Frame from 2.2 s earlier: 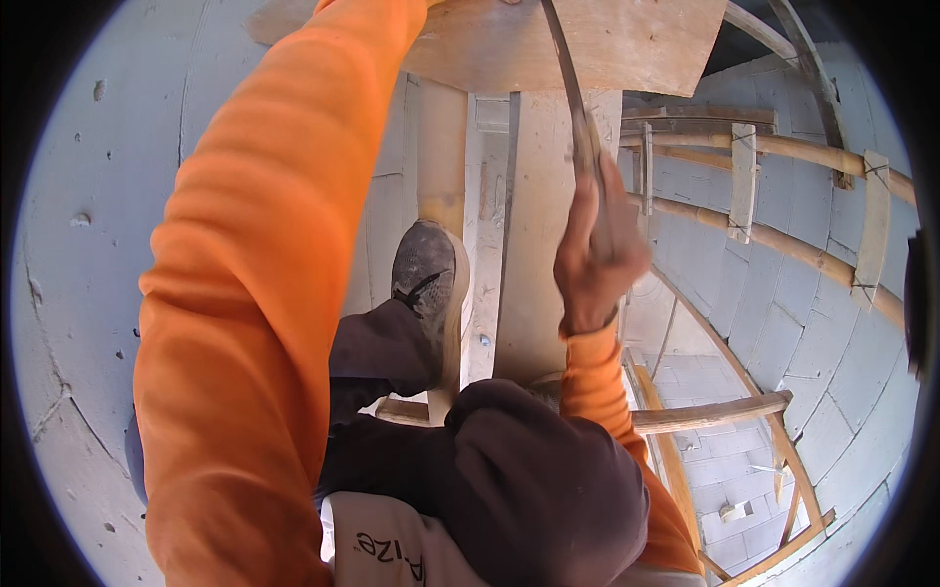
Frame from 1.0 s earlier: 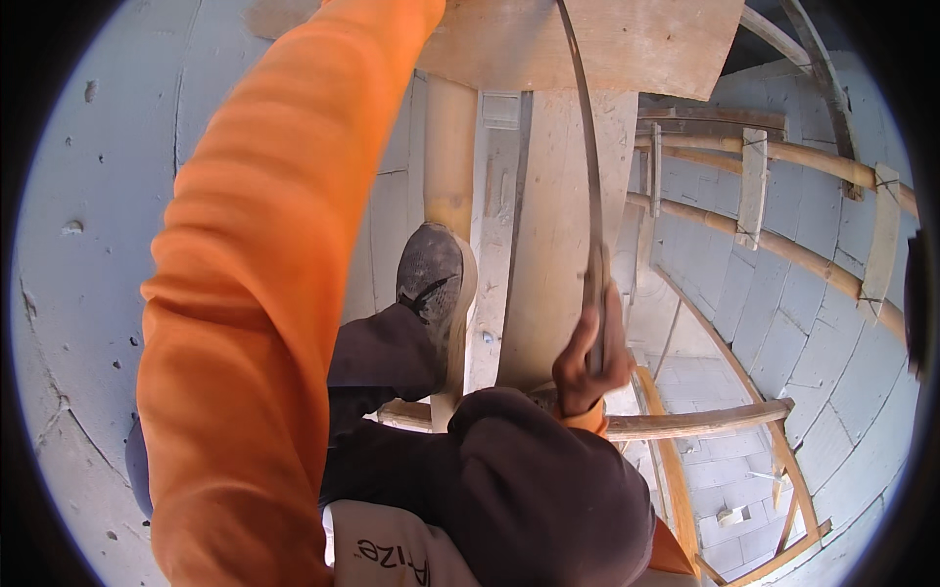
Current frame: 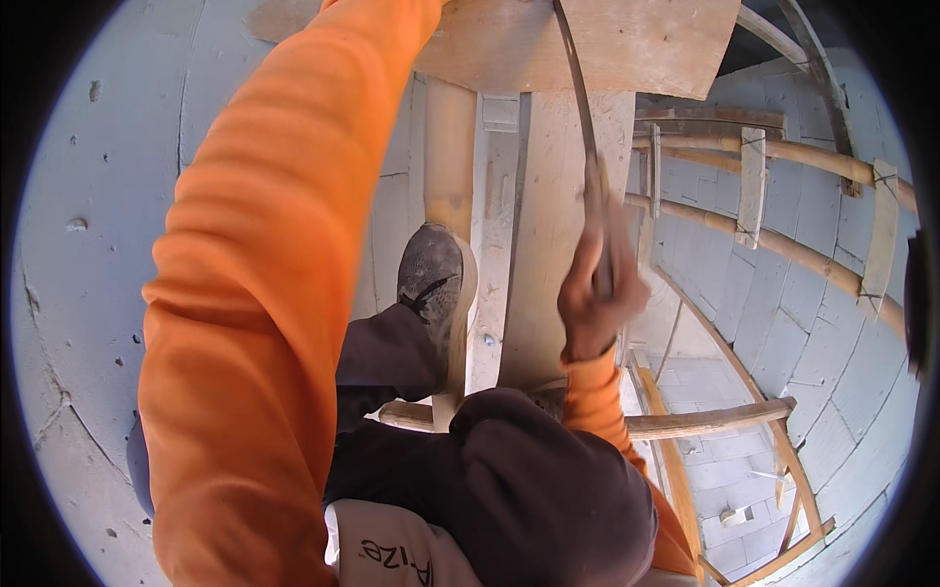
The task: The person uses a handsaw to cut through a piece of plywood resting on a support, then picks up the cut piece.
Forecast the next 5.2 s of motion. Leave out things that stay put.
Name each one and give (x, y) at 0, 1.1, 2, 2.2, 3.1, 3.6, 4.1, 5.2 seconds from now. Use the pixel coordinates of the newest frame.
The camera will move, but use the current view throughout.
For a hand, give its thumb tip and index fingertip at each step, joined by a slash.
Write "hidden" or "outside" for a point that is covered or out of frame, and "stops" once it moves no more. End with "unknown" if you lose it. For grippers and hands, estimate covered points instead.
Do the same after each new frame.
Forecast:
handsaw with wooden handle: (590, 154) (598, 191) (603, 207) (598, 100) (614, 101) (611, 125) (600, 130) (610, 212)
rectangular plywood piece: (651, 44) (657, 43) (663, 44) (658, 50) (678, 54) (670, 57) (658, 49) (665, 23)
pointed plywood piece: (474, 41) (486, 47) (488, 41) (484, 44) (503, 43) (493, 52) (482, 47) (486, 31)
right hand: (602, 229)/(629, 200) (601, 272)/(623, 247) (602, 316)/(625, 293) (603, 168)/(629, 138) (612, 172)/(636, 145) (606, 211)/(628, 182) (602, 205)/(624, 179) (605, 317)/(627, 293)

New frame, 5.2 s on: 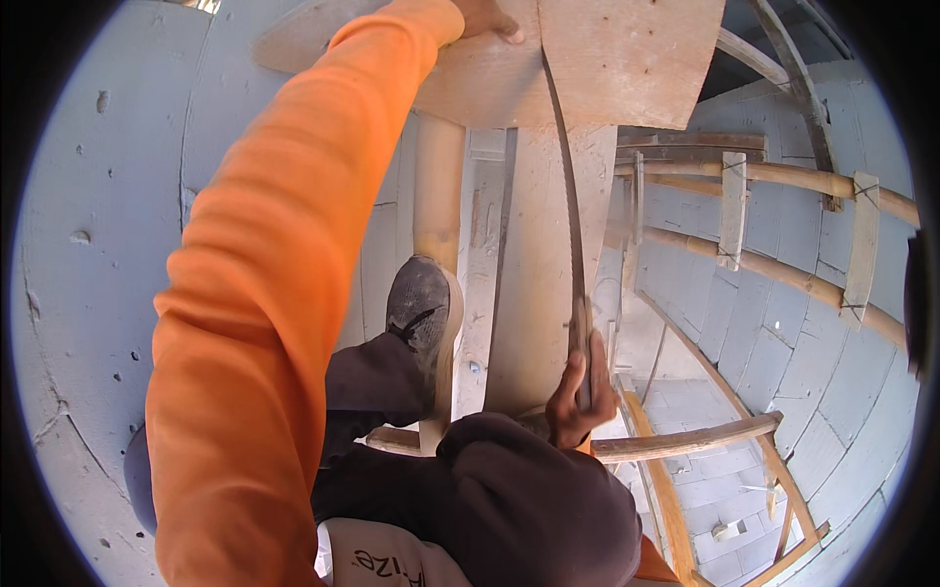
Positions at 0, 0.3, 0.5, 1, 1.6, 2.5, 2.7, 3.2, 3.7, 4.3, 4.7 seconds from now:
handsaw with wooden handle: (576, 242) (561, 153) (566, 242) (563, 253) (563, 226) (563, 246) (565, 157) (551, 170) (550, 203) (568, 262) (564, 233)
rectangular plywood piece: (629, 59) (615, 76) (624, 66) (615, 73) (614, 83) (610, 80) (624, 79) (600, 77) (599, 58) (615, 57) (615, 52)
pointed plywood piece: (461, 73) (451, 86) (457, 81) (456, 81) (456, 85) (449, 84) (466, 79) (442, 79) (439, 76) (453, 72) (450, 70)
right hand: (574, 340)/(594, 317) (572, 228)/(591, 199) (570, 340)/(591, 318) (562, 350)/(582, 329) (571, 296)/(588, 273) (569, 329)/(587, 307) (566, 234)/(583, 211) (564, 243)/(580, 218) (565, 275)/(583, 251) (574, 364)/(588, 342) (570, 316)/(588, 293)

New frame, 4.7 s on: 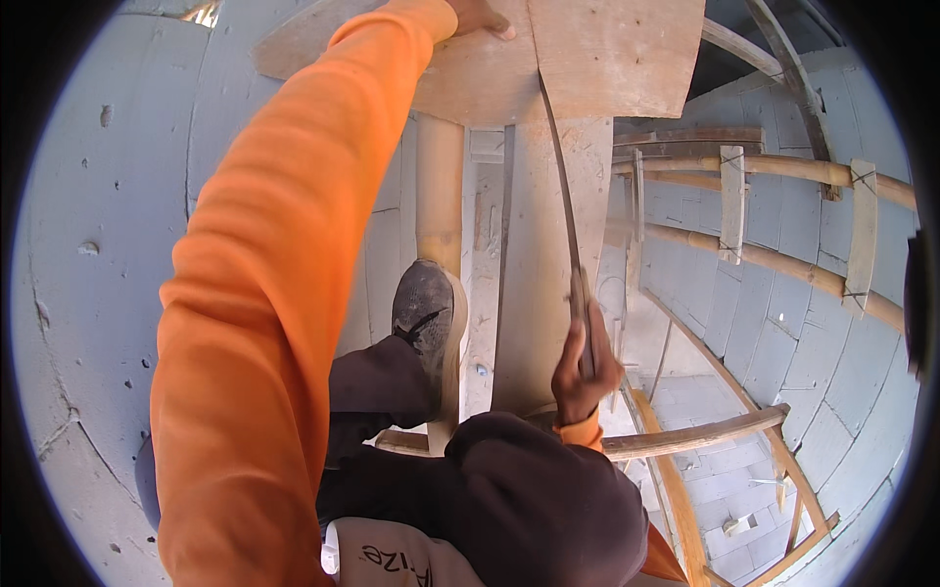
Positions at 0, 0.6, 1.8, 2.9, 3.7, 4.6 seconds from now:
handsaw with wooden handle: (571, 235) (578, 226) (592, 204) (569, 202) (582, 189) (581, 221)
rectangular plywood piece: (617, 54) (625, 67) (653, 54) (630, 70) (634, 93) (629, 103)
pointed plywood piece: (455, 75) (466, 80) (471, 75) (464, 88) (477, 100) (474, 110)
left hand: (501, 20)/outside (499, 23)/outside (538, 25)/outside (543, 32)/outside (543, 28)/outside (547, 40)/outside
right hand: (579, 316)/(595, 293) (576, 291)/(593, 269) (594, 255)/(610, 233) (573, 253)/(592, 230) (580, 256)/(595, 234) (592, 284)/(606, 261)

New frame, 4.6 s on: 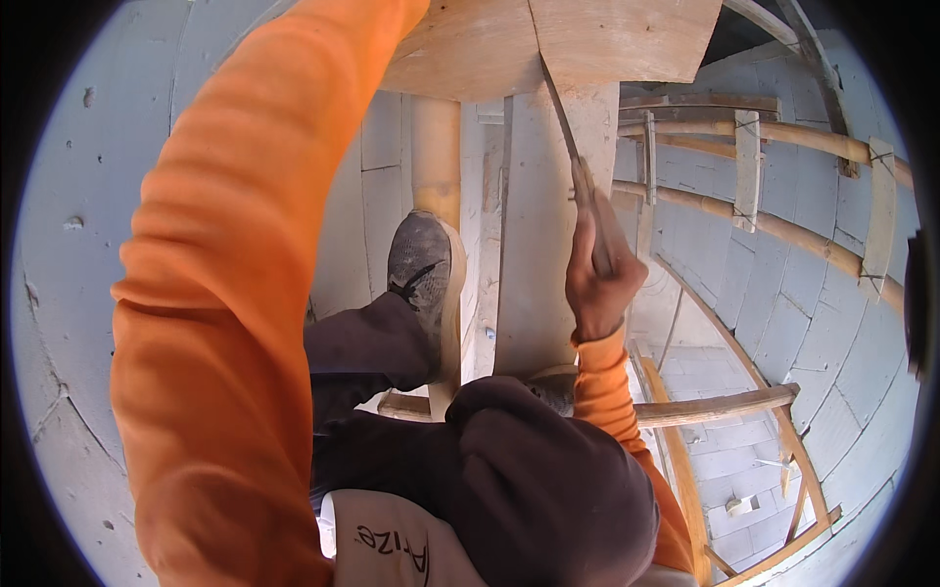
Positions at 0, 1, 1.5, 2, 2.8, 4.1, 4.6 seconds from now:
handsaw with wooden handle: (579, 164) (578, 213) (599, 245) (600, 249) (601, 251) (677, 308) (699, 312)
rectangular plywood piece: (626, 38) (612, 29) (630, 39) (621, 28) (630, 36) outside outside
pointed plywood piece: (455, 50) (431, 62) (457, 63) (449, 62) (462, 60) (478, 59) (522, 16)
right hand: (592, 232)/(608, 208) (598, 273)/(615, 249) (612, 329)/(626, 308) (610, 323)/(626, 302) (617, 332)/(630, 312) (661, 420)/(672, 401) (678, 413)/(688, 394)

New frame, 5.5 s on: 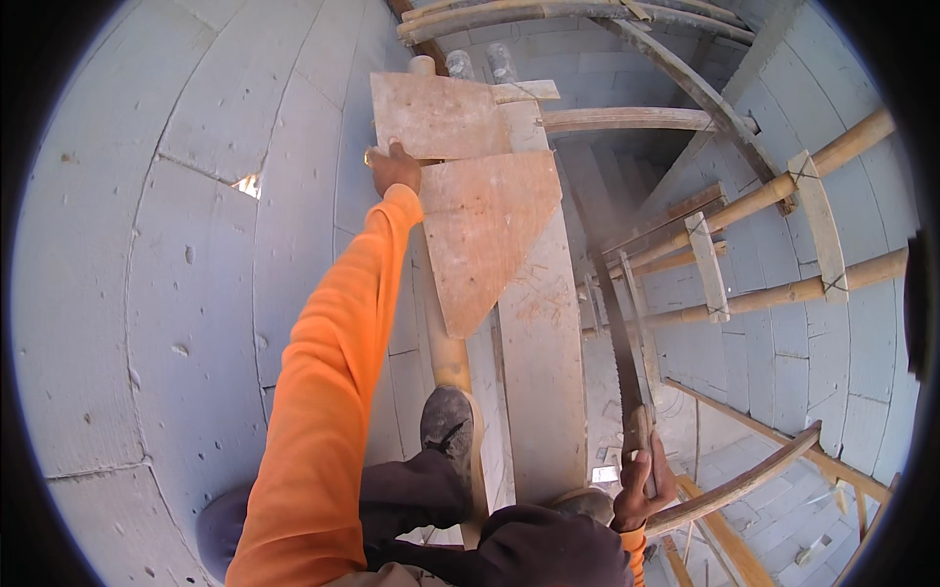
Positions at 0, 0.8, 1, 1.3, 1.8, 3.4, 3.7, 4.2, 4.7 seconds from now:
handsaw with wooden handle: (629, 374) (532, 202) (527, 212) (516, 220) (512, 227) (319, 227) (318, 221) (309, 218) (296, 227)
rectangular plywood piece: (438, 117) (373, 57) (351, 73) (320, 68) (318, 83) (351, 358) (342, 364) (322, 368) (303, 379)
pointed plywood piece: (482, 227) (499, 276) (499, 276) (499, 276) (499, 276) (499, 276) (499, 276) (499, 218) (472, 204)
left hand: (395, 140)/(380, 150) (279, 85)/(290, 89) (251, 85)/(262, 92) (209, 71)/(225, 81) (131, 132)/(163, 124) (283, 195)/(289, 235) (265, 193)/(274, 248) (233, 185)/(238, 243) (223, 193)/(236, 250)
right hand: (645, 455)/(656, 433) (529, 297)/(521, 261) (518, 291)/(511, 259) (502, 291)/(500, 269) (480, 290)/(479, 287) (425, 337)/(436, 309) (523, 206)/(567, 182) (533, 166)/(550, 152) (526, 205)/(510, 199)

